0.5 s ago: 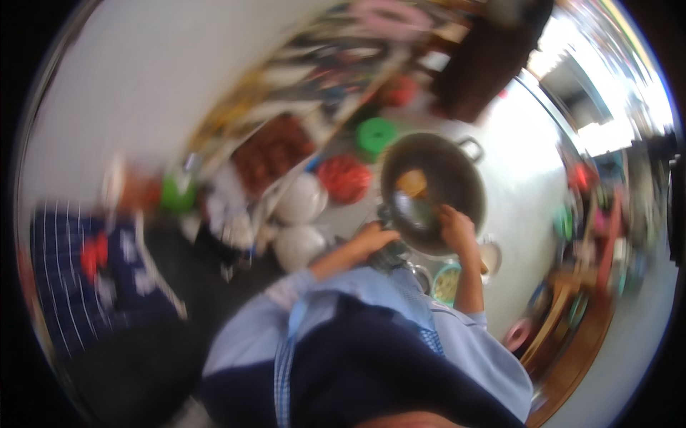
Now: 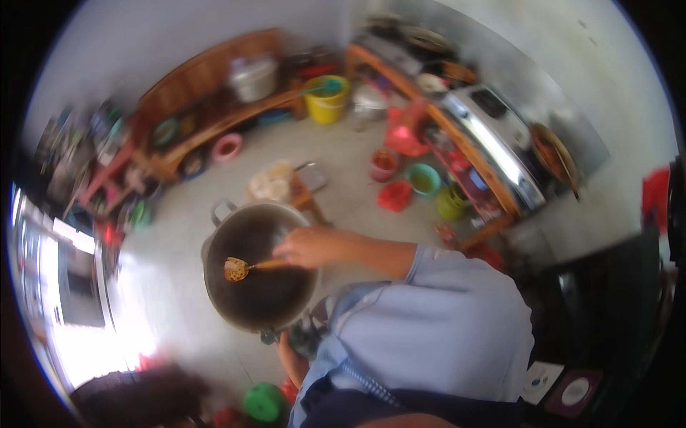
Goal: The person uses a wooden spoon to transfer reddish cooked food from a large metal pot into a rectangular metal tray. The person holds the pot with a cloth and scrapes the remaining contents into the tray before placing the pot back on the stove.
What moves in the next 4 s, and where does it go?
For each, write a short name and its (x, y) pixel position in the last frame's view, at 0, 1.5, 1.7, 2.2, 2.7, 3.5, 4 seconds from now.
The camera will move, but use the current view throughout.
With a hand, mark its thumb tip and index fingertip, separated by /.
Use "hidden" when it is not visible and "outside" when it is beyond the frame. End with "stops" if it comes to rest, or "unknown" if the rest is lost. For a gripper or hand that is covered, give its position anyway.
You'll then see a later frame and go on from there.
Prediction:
large metal wok: (260, 266) (494, 95) (503, 99) (503, 99) (503, 99) (503, 99) hidden
wooden-handled spoon: (257, 266) (503, 95) (503, 95) (503, 95) (503, 95) (503, 95) hidden
grey striped cloth: (298, 336) (464, 92) (466, 90) (466, 79) (463, 77) (517, 176) (483, 232)
left hand: (287, 332)/(290, 326) (467, 78)/(464, 80) (468, 77)/(462, 78) (471, 68)/(465, 66) (465, 65)/(464, 68) (523, 165)/(524, 174) (494, 245)/(483, 248)
right hand: (292, 262)/(282, 254) (494, 221)/(495, 222) (484, 198)/(485, 199) (464, 177)/(466, 178) (467, 165)/(468, 166) (476, 241)/(475, 245) (362, 258)/(358, 255)

